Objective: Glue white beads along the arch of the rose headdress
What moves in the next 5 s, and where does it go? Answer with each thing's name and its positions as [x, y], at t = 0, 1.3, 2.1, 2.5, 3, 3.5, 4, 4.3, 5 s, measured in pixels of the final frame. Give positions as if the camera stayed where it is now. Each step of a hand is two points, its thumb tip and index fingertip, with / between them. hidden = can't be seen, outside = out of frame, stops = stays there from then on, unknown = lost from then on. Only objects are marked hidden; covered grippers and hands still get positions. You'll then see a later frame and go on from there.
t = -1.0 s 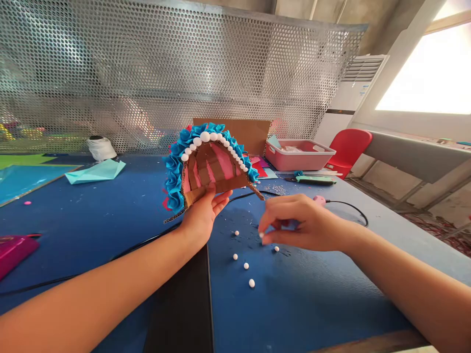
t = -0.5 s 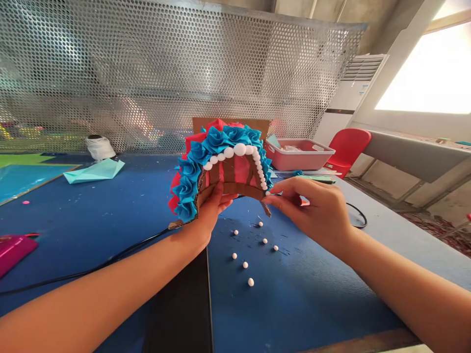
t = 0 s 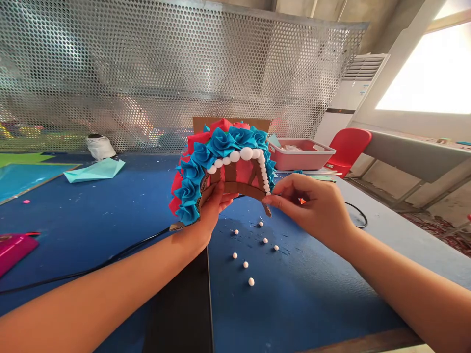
cardboard headdress with blue and red roses: [222, 167] [206, 165] [221, 166] [222, 166] [222, 166] [213, 165] [210, 165] [215, 164] [219, 165]
white bead: [267, 189] [249, 176] [266, 193] [268, 195] [267, 189] hidden hidden hidden hidden
white bead: [276, 247] [277, 248] [267, 199] [268, 199] [267, 193] [256, 184] [253, 180] [258, 182] [264, 190]
white bead: [246, 265] [246, 265] [246, 265] [246, 265] [246, 265] [246, 264] [246, 263] [260, 209] [265, 196]
left hand: [225, 181]/[227, 178] [215, 185]/[214, 176] [225, 181]/[229, 180] [225, 181]/[229, 179] [225, 180]/[227, 177] [220, 184]/[222, 179] [220, 183]/[219, 175] [220, 180]/[222, 176] [224, 180]/[228, 179]
right hand: [266, 198]/[277, 202] [280, 248]/[279, 253] [268, 202]/[273, 203] [265, 205]/[279, 204] [270, 199]/[285, 204] [255, 284]/[251, 283] [252, 263]/[247, 270] [266, 215]/[263, 216] [267, 203]/[271, 200]

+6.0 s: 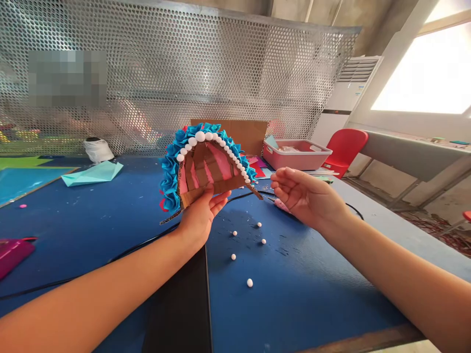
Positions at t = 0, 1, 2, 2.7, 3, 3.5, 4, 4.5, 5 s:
cardboard headdress with blue and red roses: [206, 167] [207, 166] [204, 164] [205, 164] [206, 164] [208, 165] [215, 167] [218, 168] [209, 167]
white bead: [248, 181] [249, 183] [249, 182] [249, 182] [249, 182] [251, 185] [258, 193] [260, 196] [252, 185]
right hand: [283, 169]/[281, 173] [278, 184]/[283, 188] [258, 210]/[247, 199] [267, 187]/[270, 194] [284, 169]/[285, 175] [271, 185]/[274, 191] [260, 198]/[261, 204] [297, 162]/[301, 175] [271, 193]/[269, 197]

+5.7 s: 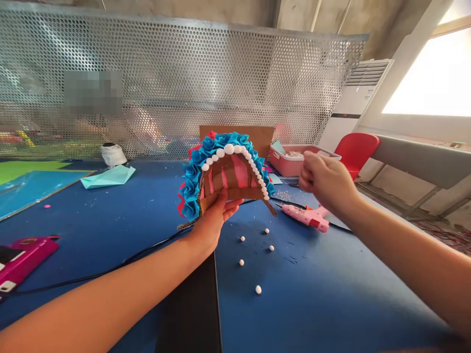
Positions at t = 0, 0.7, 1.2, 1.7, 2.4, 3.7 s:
white bead: [266, 198] [265, 200] [268, 197] hidden hidden [270, 184]
right hand: [305, 151]/[312, 171] [295, 143]/[297, 142] [298, 132]/[298, 135] [234, 174]/[254, 172] [244, 168]/[247, 182] [328, 209]/[303, 205]

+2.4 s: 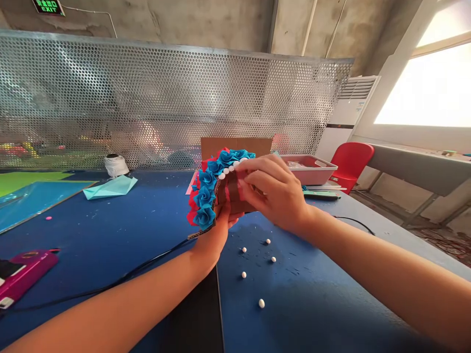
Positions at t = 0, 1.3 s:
cardboard headdress with blue and red roses: [221, 186] [232, 181]
right hand: [246, 181]/[249, 194] [328, 219]/[304, 215]

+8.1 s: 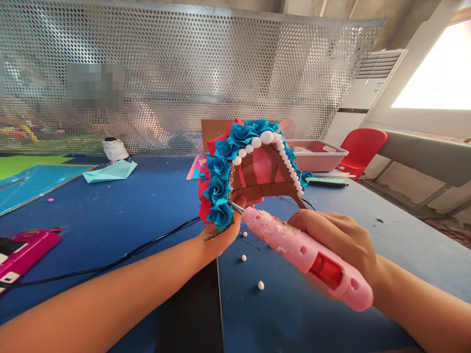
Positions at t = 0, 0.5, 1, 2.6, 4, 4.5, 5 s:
cardboard headdress with blue and red roses: hidden [239, 166] [219, 162] [227, 165] hidden [226, 164] [229, 166]
pink hot glue gun: [305, 251] [320, 250] [335, 228] [344, 222] stops
white bead: hidden hidden [269, 227] [243, 194] [230, 173] [241, 178] [234, 188]
right hand: [297, 243]/[297, 244] [324, 244]/[341, 242] [356, 214]/[327, 220] [249, 197]/[238, 197] [230, 182]/[231, 175] [240, 183]/[242, 181] [232, 194]/[225, 188]

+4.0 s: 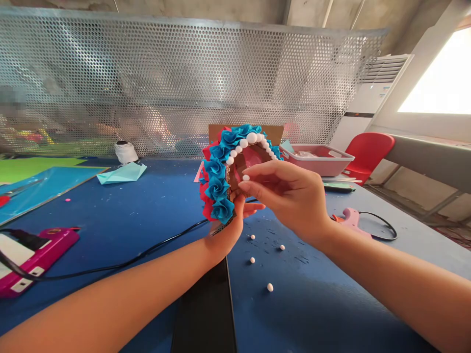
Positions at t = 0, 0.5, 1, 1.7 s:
white bead: [246, 177] [258, 182] [249, 191] [294, 143]
right hand: [245, 186]/[246, 179] [256, 187]/[257, 185] [247, 197]/[239, 191] [295, 150]/[301, 146]

